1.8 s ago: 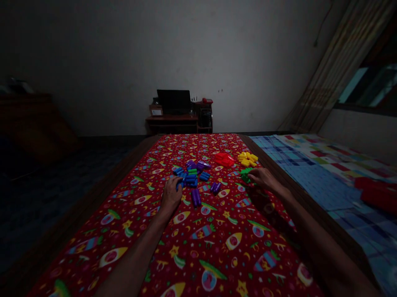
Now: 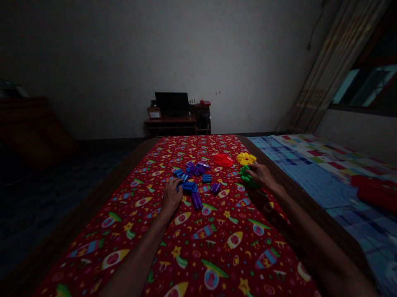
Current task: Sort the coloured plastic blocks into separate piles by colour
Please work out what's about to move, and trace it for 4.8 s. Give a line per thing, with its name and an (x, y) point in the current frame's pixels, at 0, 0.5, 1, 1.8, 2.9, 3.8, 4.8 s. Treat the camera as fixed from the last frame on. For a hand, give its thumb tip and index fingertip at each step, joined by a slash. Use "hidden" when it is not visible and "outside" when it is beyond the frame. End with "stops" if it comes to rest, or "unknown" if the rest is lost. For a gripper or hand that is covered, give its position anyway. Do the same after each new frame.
purple plastic blocks: (197, 169) (197, 169) (190, 169) (191, 185) (186, 192) (191, 190) (192, 188)
blue plastic blocks: (187, 181) (187, 181) (182, 182) (184, 195) (182, 205) (189, 202) (189, 202)
left hand: (180, 186)/(184, 181) (178, 184)/(180, 177) (171, 181)/(171, 173) (173, 176)/(176, 172) (184, 192)/(186, 186) (190, 187)/(189, 188) (194, 189)/(190, 179)
right hand: (246, 171)/(245, 171) (234, 166)/(232, 168) (189, 160)/(189, 164) (203, 201)/(202, 184) (192, 193)/(185, 187) (196, 184)/(192, 183) (197, 185)/(196, 188)

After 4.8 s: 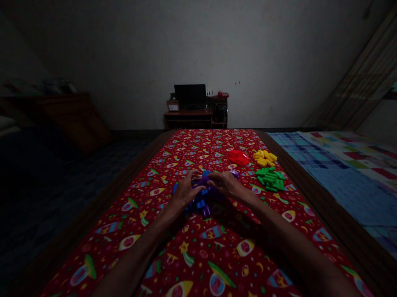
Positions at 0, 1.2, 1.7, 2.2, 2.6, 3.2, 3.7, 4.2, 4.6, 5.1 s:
purple plastic blocks: (203, 185) (234, 174) stops
left hand: (205, 185)/(202, 174) (199, 192)/(200, 188) (198, 182)/(197, 180) (198, 185)/(200, 182) (200, 183)/(200, 180) (199, 190)/(205, 182) (203, 191)/(204, 187) (203, 181)/(205, 178) (212, 199)/(215, 183) (212, 189)/(214, 185)
right hand: (209, 182)/(208, 184) (242, 162)/(239, 165) (244, 165)/(242, 165) (246, 170)/(245, 170) (234, 168)/(234, 172) (241, 167)/(240, 170) (220, 176)/(217, 176) (214, 179)/(213, 179) (233, 169)/(239, 173) (225, 171)/(226, 174)

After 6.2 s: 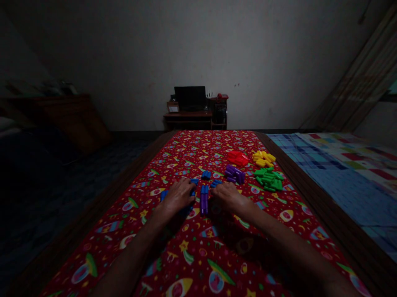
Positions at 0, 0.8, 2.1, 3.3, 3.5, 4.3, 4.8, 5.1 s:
left hand: (193, 197)/(195, 190) (207, 206)/(209, 202) (200, 179)/(200, 177) (197, 183)/(198, 176) (202, 185)/(203, 179) (175, 196)/(179, 193) (201, 180)/(201, 180) (181, 176)/(183, 176)
right hand: (216, 199)/(214, 198) (223, 178)/(221, 181) (212, 180)/(210, 180) (206, 189)/(201, 178) (205, 189)/(200, 183) (237, 169)/(234, 172) (216, 175)/(213, 175) (227, 168)/(222, 168)

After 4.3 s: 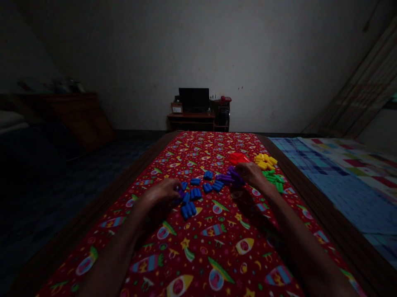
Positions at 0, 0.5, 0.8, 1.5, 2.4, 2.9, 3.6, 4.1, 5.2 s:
blue plastic blocks: (193, 197) (193, 197) (193, 197) (184, 204) (197, 212) (193, 212) (209, 203) (196, 216) (198, 213)
left hand: (177, 195)/(181, 192) (203, 179)/(204, 179) (184, 175)/(186, 176) (174, 181)/(177, 177) (204, 195)/(207, 186) (196, 189)/(201, 182) (210, 196)/(213, 190) (205, 190)/(208, 182) (200, 191)/(203, 186)
right hand: (238, 171)/(235, 173) (218, 176)/(215, 176) (229, 169)/(224, 169) (195, 192)/(193, 182) (224, 200)/(220, 192) (209, 211)/(204, 201) (244, 204)/(239, 197) (255, 195)/(252, 190) (260, 202)/(255, 202)

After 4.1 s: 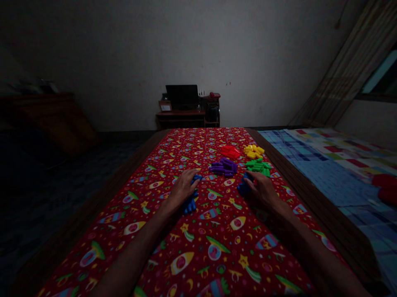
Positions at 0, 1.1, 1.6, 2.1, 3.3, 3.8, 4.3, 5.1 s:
blue plastic blocks: (191, 198) (193, 197) (249, 185) stops
left hand: (199, 181)/(201, 173) (195, 183)/(197, 178) (226, 193)/(228, 181) (193, 189)/(193, 185) (199, 203)/(203, 197) (224, 199)/(221, 183) (190, 209)/(193, 199) (219, 195)/(221, 186)
right hand: (245, 180)/(242, 176) (249, 186)/(245, 187) (230, 202)/(223, 189) (246, 185)/(241, 186) (241, 187)/(240, 182) (221, 211)/(214, 197) (262, 185)/(261, 189) (236, 196)/(232, 192)

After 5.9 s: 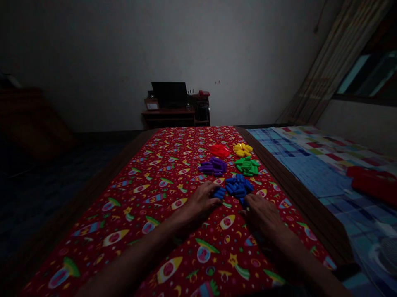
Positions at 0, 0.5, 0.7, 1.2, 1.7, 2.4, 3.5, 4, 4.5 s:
red plastic blocks: (219, 151) (219, 151) (219, 151) (219, 151) (219, 151) (219, 151) (176, 162) (177, 166) (170, 169)
yellow plastic blocks: (243, 150) (243, 150) (243, 150) (243, 150) (243, 150) (243, 150) (188, 167) (193, 166) (184, 165)
green plastic blocks: (247, 166) (247, 166) (247, 166) (247, 166) (247, 166) (247, 166) (219, 177) (224, 176) (200, 161)
purple plastic blocks: (213, 167) (213, 167) (213, 167) (213, 167) (213, 167) (213, 167) (201, 179) (198, 182) (181, 183)
blue plastic blocks: (236, 187) (235, 188) (232, 188) (236, 189) (236, 189) (236, 189) (229, 187) (235, 189) (203, 174)
left hand: (219, 200)/(222, 189) (222, 198)/(225, 187) (221, 198)/(224, 188) (161, 177)/(163, 175) (146, 180)/(149, 179) (146, 180)/(147, 181) (147, 182)/(149, 182) (249, 228)/(258, 216) (210, 188)/(211, 187)
right hand: (245, 209)/(244, 206) (243, 193)/(242, 191) (239, 188)/(238, 188) (275, 148)/(269, 156) (267, 158)/(263, 164) unknown

